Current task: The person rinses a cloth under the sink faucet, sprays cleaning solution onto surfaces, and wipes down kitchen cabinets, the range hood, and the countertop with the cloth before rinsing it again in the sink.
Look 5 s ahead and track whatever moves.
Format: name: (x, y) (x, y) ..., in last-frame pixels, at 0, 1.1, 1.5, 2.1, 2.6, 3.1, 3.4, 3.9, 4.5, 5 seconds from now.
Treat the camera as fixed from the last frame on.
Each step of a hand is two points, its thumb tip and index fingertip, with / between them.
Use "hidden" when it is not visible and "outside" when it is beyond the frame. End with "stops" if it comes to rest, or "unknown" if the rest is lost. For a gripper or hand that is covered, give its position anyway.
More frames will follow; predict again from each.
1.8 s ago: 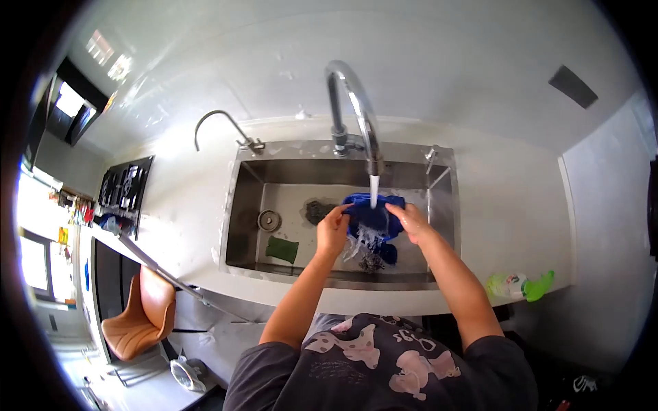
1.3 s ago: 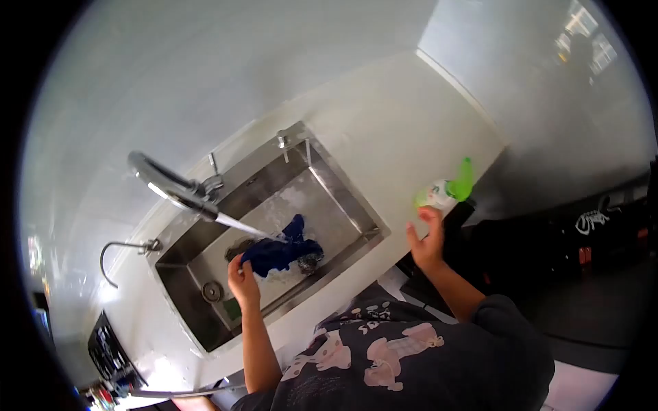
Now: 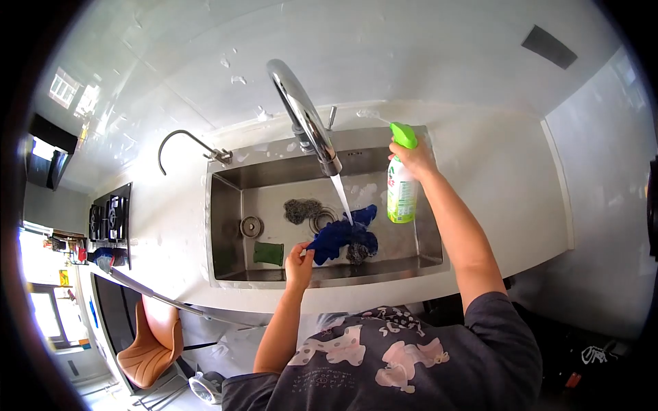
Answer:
blue cloth: (341, 237) (325, 241) (299, 245) (291, 244) (293, 242) (309, 252) (334, 242) (358, 225) (366, 225) (366, 223)
green and white spray bottle: (402, 179) (406, 211) (290, 233) (244, 189) (259, 188) (255, 221) (432, 275) (506, 221) (488, 174) (513, 163)
left hand: (310, 251)/(311, 246) (297, 248)/(299, 243) (291, 254)/(293, 247) (279, 254)/(281, 246) (282, 251)/(286, 245) (294, 249)/(295, 242) (314, 230)/(315, 225) (340, 200)/(342, 201) (343, 205)/(346, 208) (342, 209)/(346, 207)
right hand: (391, 145)/(392, 141) (405, 173)/(410, 163) (276, 205)/(281, 187) (221, 163)/(228, 159) (236, 158)/(244, 154) (240, 214)/(239, 188) (439, 259)/(453, 238) (512, 197)/(519, 187) (491, 139)/(492, 140) (523, 135)/(523, 139)

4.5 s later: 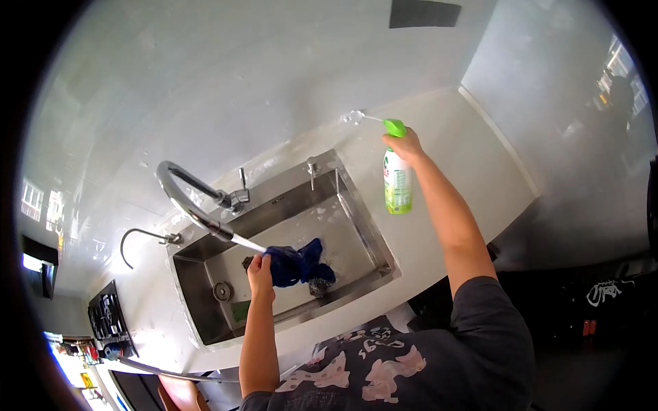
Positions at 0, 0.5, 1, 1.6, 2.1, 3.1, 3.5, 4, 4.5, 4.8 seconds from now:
blue cloth: (294, 264) (294, 263) (296, 261) (296, 261) (301, 267) (296, 270) (294, 272) (278, 276) (262, 267) (253, 244)
green and white spray bottle: (397, 172) (427, 148) (451, 136) (463, 142) (468, 172) (470, 168) (451, 177) (458, 181) stops
left hand: (268, 254)/(272, 255) (268, 257)/(272, 255) (267, 258)/(271, 257) (267, 259)/(270, 256) (267, 262)/(271, 259) (266, 266)/(269, 262) (262, 265)/(266, 262) (256, 259)/(262, 257) (241, 243)/(249, 242) (236, 238)/(244, 236)
right hand: (385, 138)/(390, 137) (427, 115)/(430, 118) (461, 105)/(464, 109) (472, 112)/(474, 115) (479, 139)/(481, 141) (475, 134)/(474, 137) (450, 145)/(450, 145) (460, 162)/(473, 156) (269, 263)/(270, 246) (245, 241)/(250, 233)

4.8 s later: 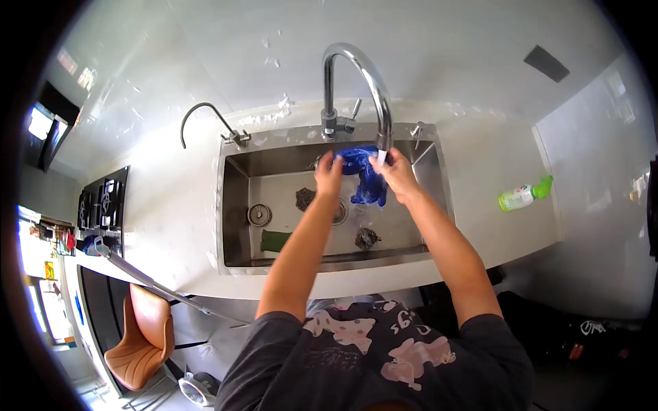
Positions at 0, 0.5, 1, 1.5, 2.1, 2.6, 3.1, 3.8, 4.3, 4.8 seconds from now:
blue cloth: (363, 171) (359, 194) (364, 192) (364, 191) (353, 179) (367, 192) (361, 182) (366, 182) (357, 182) (374, 186)
left hand: (342, 158)/(343, 160) (361, 181)/(376, 181) (360, 185)/(364, 188) (366, 160)/(370, 164) (329, 126)/(332, 125) (355, 176)/(378, 182) (360, 183)/(374, 189) (345, 180)/(345, 180) (321, 135)/(326, 140) (357, 183)/(374, 185)
right hand: (370, 162)/(374, 158) (356, 183)/(367, 177) (372, 175)/(370, 174) (371, 188)/(370, 177) (366, 195)/(371, 189) (360, 192)/(369, 185) (362, 180)/(373, 183) (387, 157)/(381, 162) (387, 186)/(394, 177) (390, 168)/(386, 163)

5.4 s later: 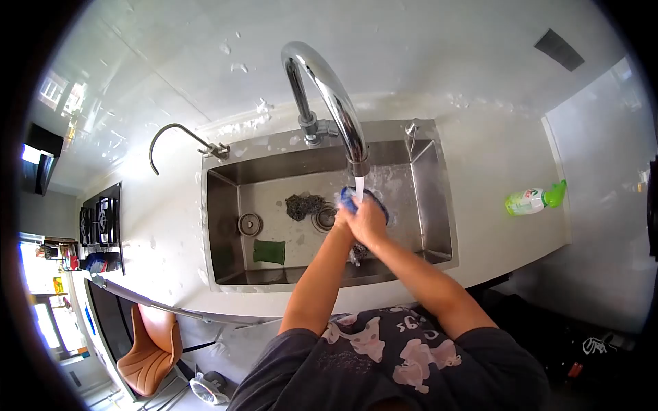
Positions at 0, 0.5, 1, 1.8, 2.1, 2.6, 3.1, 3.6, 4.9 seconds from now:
blue cloth: (362, 203) (352, 214) (365, 204) (351, 207) (360, 211) (359, 211) (359, 212) (360, 203) (345, 214)
left hand: (354, 195)/(369, 192) (349, 226)/(334, 204) (356, 204)/(350, 189) (350, 194)/(355, 191) (364, 218)/(370, 203) (350, 211)/(355, 202) (361, 213)/(354, 194) (346, 180)/(365, 182) (316, 197)/(314, 185)
right hand: (342, 204)/(352, 198) (353, 193)/(356, 199) (393, 195)/(382, 196) (359, 200)/(366, 195) (354, 213)/(359, 209) (369, 199)/(369, 197) (377, 191)/(354, 196) (363, 194)/(371, 188) (371, 196)/(373, 190)

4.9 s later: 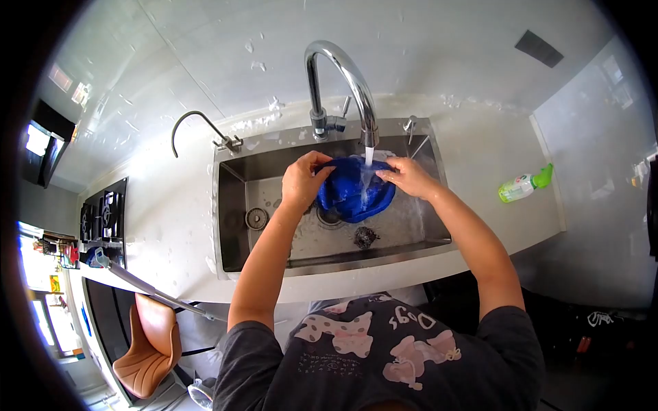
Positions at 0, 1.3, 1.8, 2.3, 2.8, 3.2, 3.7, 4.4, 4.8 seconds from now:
blue cloth: (356, 188) (372, 196) (360, 187) (371, 211) (363, 211) (367, 215) (370, 212) (370, 208) (370, 190)
left hand: (331, 172)/(329, 162) (372, 194)/(368, 180) (359, 187)/(357, 175) (374, 229)/(376, 213) (342, 210)/(349, 202) (356, 199)/(366, 202) (351, 213)/(360, 196) (348, 172)/(370, 182) (373, 171)/(370, 185)
right hand: (378, 172)/(379, 169) (365, 132)/(369, 116) (345, 125)/(351, 119) (388, 184)/(364, 193) (380, 190)/(374, 189) (363, 229)/(363, 209) (385, 197)/(375, 196) (371, 196)/(371, 187) (352, 225)/(349, 219)

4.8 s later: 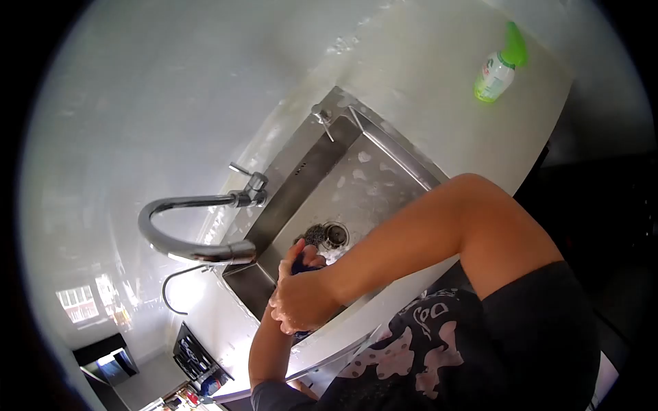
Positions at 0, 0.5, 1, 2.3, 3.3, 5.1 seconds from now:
blue cloth: (303, 269) (312, 240) (321, 256) (325, 258) outside hidden
left hand: (295, 241)/(302, 261) (300, 216)/(312, 236) (326, 217)/(326, 242) (316, 231)/(328, 242) outside outside
right hand: (304, 323)/(299, 318) (310, 301)/(312, 290) (328, 310)/(324, 302) (353, 288)/(356, 282) outside unknown

